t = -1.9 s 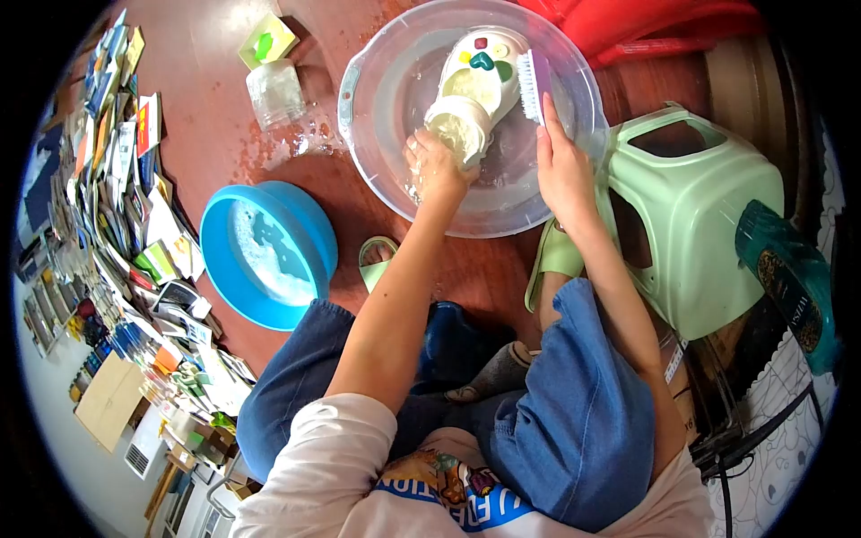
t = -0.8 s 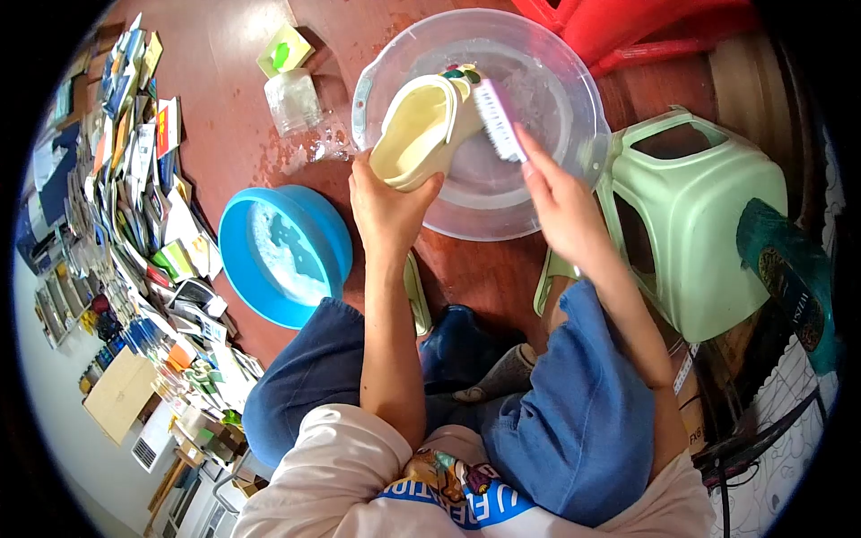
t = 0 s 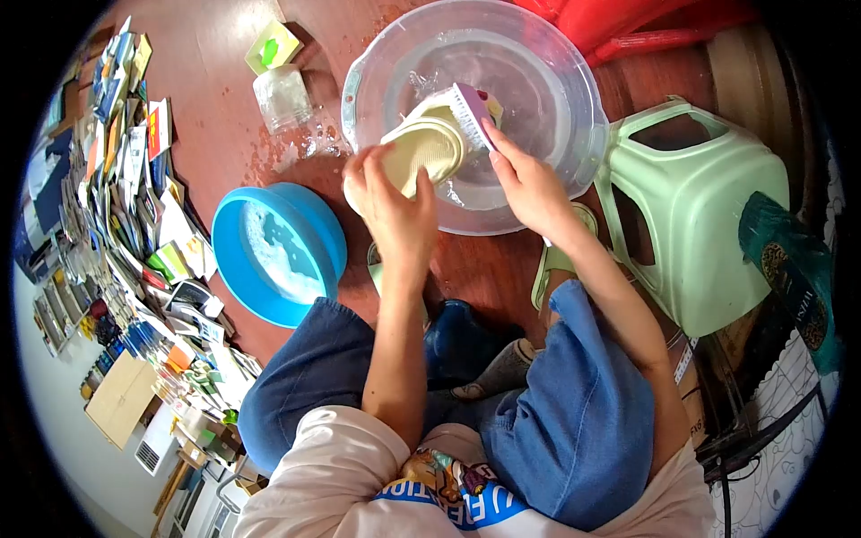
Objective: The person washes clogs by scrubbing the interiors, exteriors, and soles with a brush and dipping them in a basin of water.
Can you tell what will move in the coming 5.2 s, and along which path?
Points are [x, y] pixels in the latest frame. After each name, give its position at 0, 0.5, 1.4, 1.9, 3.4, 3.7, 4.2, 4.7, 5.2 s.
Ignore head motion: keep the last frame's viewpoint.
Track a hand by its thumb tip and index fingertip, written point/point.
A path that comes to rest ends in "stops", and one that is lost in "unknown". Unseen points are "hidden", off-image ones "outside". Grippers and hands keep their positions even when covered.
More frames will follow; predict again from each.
cream clog with colorful charms: [420, 145] [425, 137] [438, 141] [421, 130] [459, 113] [456, 98] [487, 66] [469, 103] [459, 106]
purple scrub brush: [479, 126] [516, 100] [427, 124] [526, 122] [551, 98] [556, 85] [591, 72] [549, 76] [539, 80]
left hand: [423, 172]/[383, 142] [420, 119]/[436, 122] [445, 140]/[450, 127] [416, 112]/[430, 110] [419, 112]/[431, 108] [415, 104]/[424, 103] [442, 85]/[449, 85] [433, 126]/[445, 119] [454, 144]/[444, 159]
right hand: [494, 157]/[488, 119] [535, 118]/[532, 90] [457, 153]/[427, 127] [530, 143]/[532, 117] [561, 134]/[564, 102] [571, 123]/[563, 95] [600, 128]/[600, 82] [552, 109]/[553, 82] [560, 114]/[545, 88]

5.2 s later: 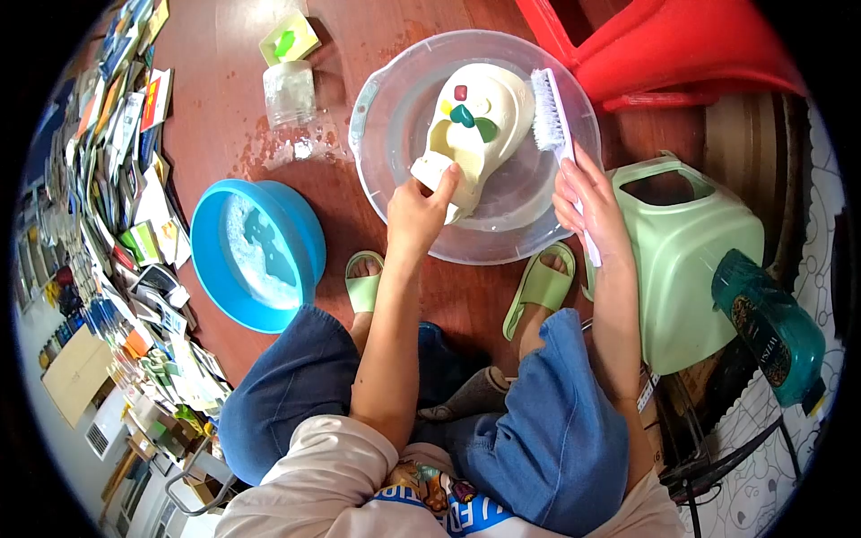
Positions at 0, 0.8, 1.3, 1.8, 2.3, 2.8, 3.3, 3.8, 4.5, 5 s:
cream clog with colorful charms: [471, 137] [483, 145] [480, 139] [458, 145] [477, 143] [450, 121] [444, 127] [438, 143] [431, 142] [451, 131]
purple scrub brush: [554, 126] [535, 141] [536, 126] [520, 120] [546, 84] [525, 143] [502, 117] [524, 134] [513, 150] [544, 159]
left hand: [463, 175]/[446, 186] [429, 107]/[463, 129] [457, 114]/[461, 105] [471, 126]/[485, 122] [469, 135]/[477, 128] [415, 123]/[430, 111] [413, 122]/[424, 106] [379, 128]/[398, 110] [369, 131]/[385, 110] [414, 138]/[426, 126]
right hand: [568, 162]/[557, 134] [537, 180]/[543, 146] [525, 146]/[527, 113] [513, 169]/[509, 106] [549, 106]/[549, 59] [527, 162]/[530, 124] [495, 170]/[500, 102] [516, 150]/[521, 122] [509, 178]/[519, 134] [546, 196]/[555, 132]

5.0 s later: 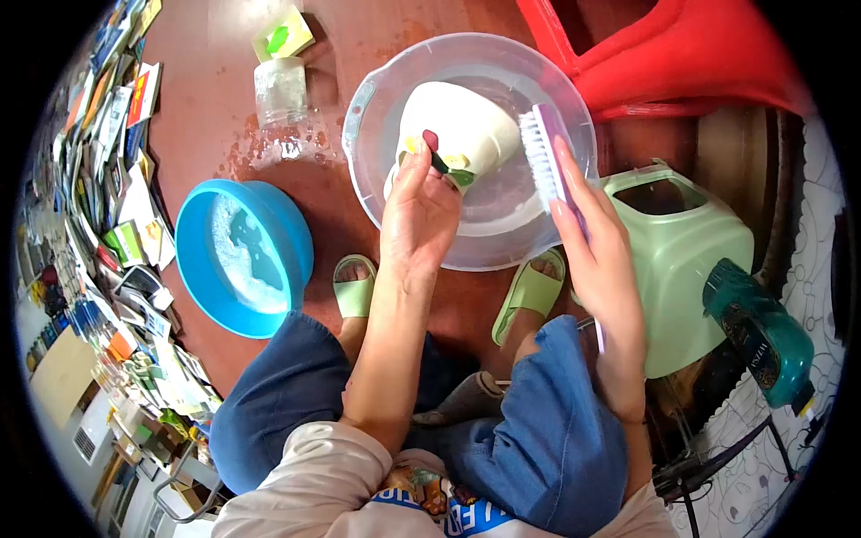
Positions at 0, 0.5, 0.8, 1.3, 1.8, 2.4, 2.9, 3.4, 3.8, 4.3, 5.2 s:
cream clog with colorful charms: [455, 137] [466, 165] [467, 161] [458, 171] [465, 139] [473, 133] [494, 138] [474, 167] [432, 161] [488, 120] [472, 123]
purple scrub brush: [550, 169] [526, 99] [529, 125] [529, 147] [548, 160] [542, 166] [548, 164] [545, 151] [521, 148] [554, 128] [549, 134]
left hand: [417, 143]/[429, 131] [496, 180]/[501, 164] [481, 173]/[493, 163] [509, 209]/[510, 206] [518, 202]/[495, 202] [518, 180]/[497, 179] [531, 205]/[509, 211] [438, 165]/[465, 163] [365, 161]/[396, 133] [408, 128]/[445, 95] [414, 122]/[460, 113]
right hand: [551, 206]/[563, 143] [532, 117]/[532, 81] [530, 155]/[527, 130] [536, 177]/[538, 129] [545, 175]/[554, 141] [536, 182]/[546, 148] [546, 183]/[552, 155] [549, 162]/[551, 140] [525, 161]/[525, 144] [489, 197]/[590, 115] [513, 184]/[574, 119]

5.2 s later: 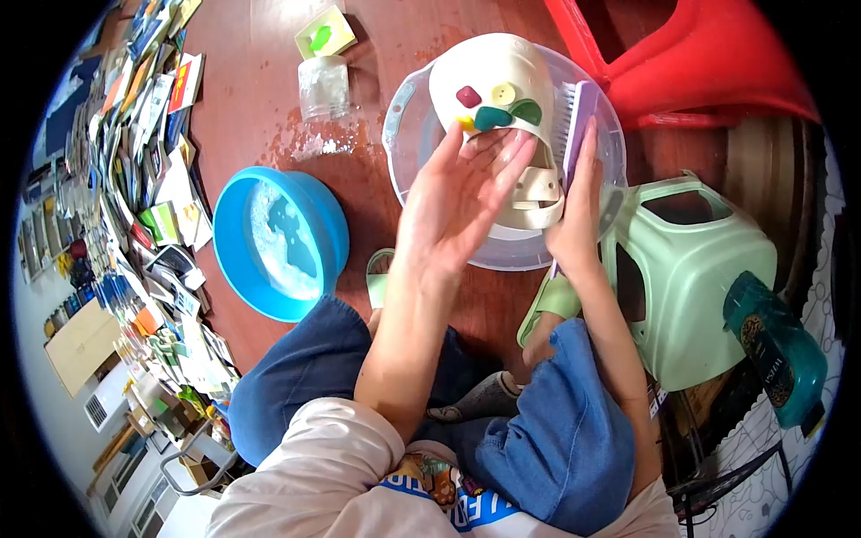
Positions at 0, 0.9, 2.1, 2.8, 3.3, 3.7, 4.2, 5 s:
cream clog with colorful charms: [500, 124] [474, 164] [506, 159] [517, 156] [512, 160] [514, 160] [517, 156] [514, 164]
purple scrub brush: [574, 137] [557, 145] [519, 136] [522, 128] [516, 131] [517, 130] [520, 126] [526, 130]
left hand: [447, 120]/[490, 114] [433, 153]/[471, 143] [485, 172]/[467, 181] [473, 188]/[463, 107] [218, 426]/[122, 89] [198, 419]/[125, 116] [180, 339]/[182, 75] [486, 165]/[510, 169]
right hand: [540, 184]/[598, 123] [548, 180]/[569, 146] [526, 185]/[531, 177] [528, 174]/[535, 163] [526, 180]/[530, 171] [524, 179]/[531, 168] [527, 178]/[532, 166] [534, 173]/[529, 172]

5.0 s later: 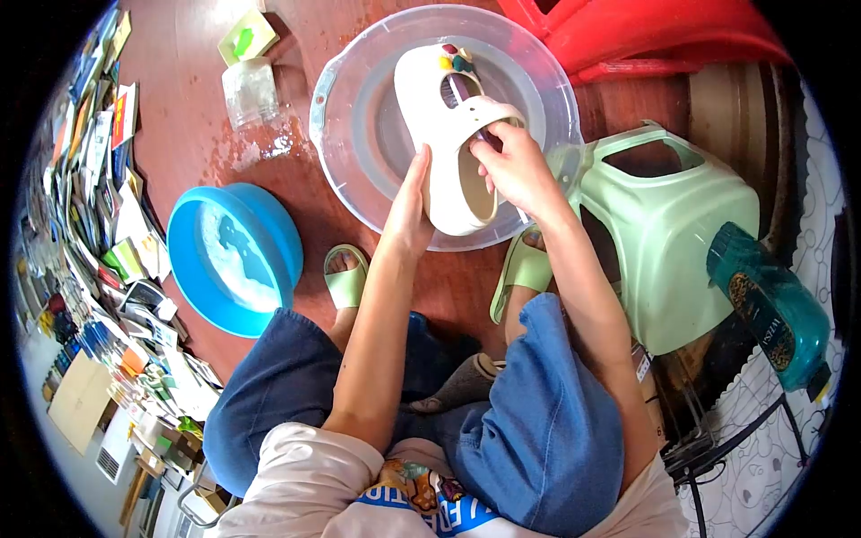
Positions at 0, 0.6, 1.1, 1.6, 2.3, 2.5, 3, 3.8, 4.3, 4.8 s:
cream clog with colorful charms: [452, 137] [460, 136] [441, 129] [439, 138] [442, 137] [442, 138] [437, 135] stops
purple scrub brush: [460, 98] [478, 100] [476, 164] [465, 149] [456, 115] [457, 103] [448, 96] [446, 97] [446, 138] [457, 158]
left hand: [420, 143]/[450, 143] [432, 143]/[431, 142] [417, 135]/[446, 129] [407, 147]/[439, 136] [418, 143]/[447, 135] [415, 146]/[447, 136] [410, 140]/[444, 129] stops
right hand: [474, 143]/[470, 143] [481, 141]/[473, 145] [492, 196]/[485, 154] [470, 172]/[469, 162] [473, 164]/[473, 162] [463, 144]/[465, 142] [458, 135]/[457, 138] [454, 147]/[453, 120] [465, 175]/[463, 151] [478, 202]/[476, 176]

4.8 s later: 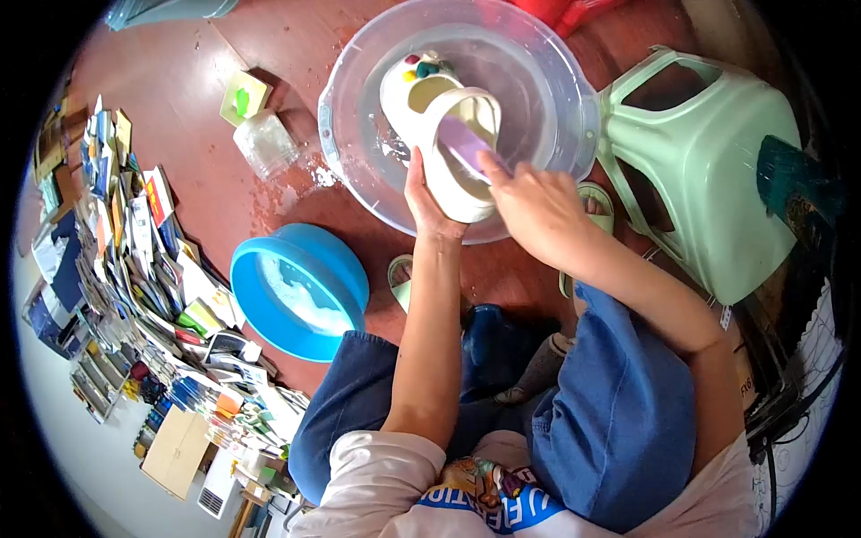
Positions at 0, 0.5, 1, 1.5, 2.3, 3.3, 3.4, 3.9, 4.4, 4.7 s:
cream clog with colorful charms: [440, 132] [443, 135] [442, 134] [438, 132] [429, 128] [445, 101] [444, 98] [432, 117] [408, 102] [430, 97]
purple scrub brush: [468, 148] [479, 140] [458, 104] [439, 92] [505, 160] [538, 124] [538, 124] [546, 106] stops
left hand: [416, 148]/[447, 122] [417, 150]/[451, 126] [420, 151]/[451, 126] [418, 148]/[447, 121] [406, 155]/[432, 132] [481, 143]/[426, 107] [478, 145]/[422, 109] [468, 158]/[396, 138] [465, 150]/[382, 129] [475, 142]/[425, 108]
right hand: [503, 185]/[494, 160] [506, 180]/[498, 161] [484, 148]/[476, 122] [466, 137]/[459, 119] [545, 194]/[528, 160] [566, 161]/[561, 136] [561, 162]/[557, 135] [565, 138]/[559, 114] [567, 141]/[563, 117] [569, 147]/[565, 128]

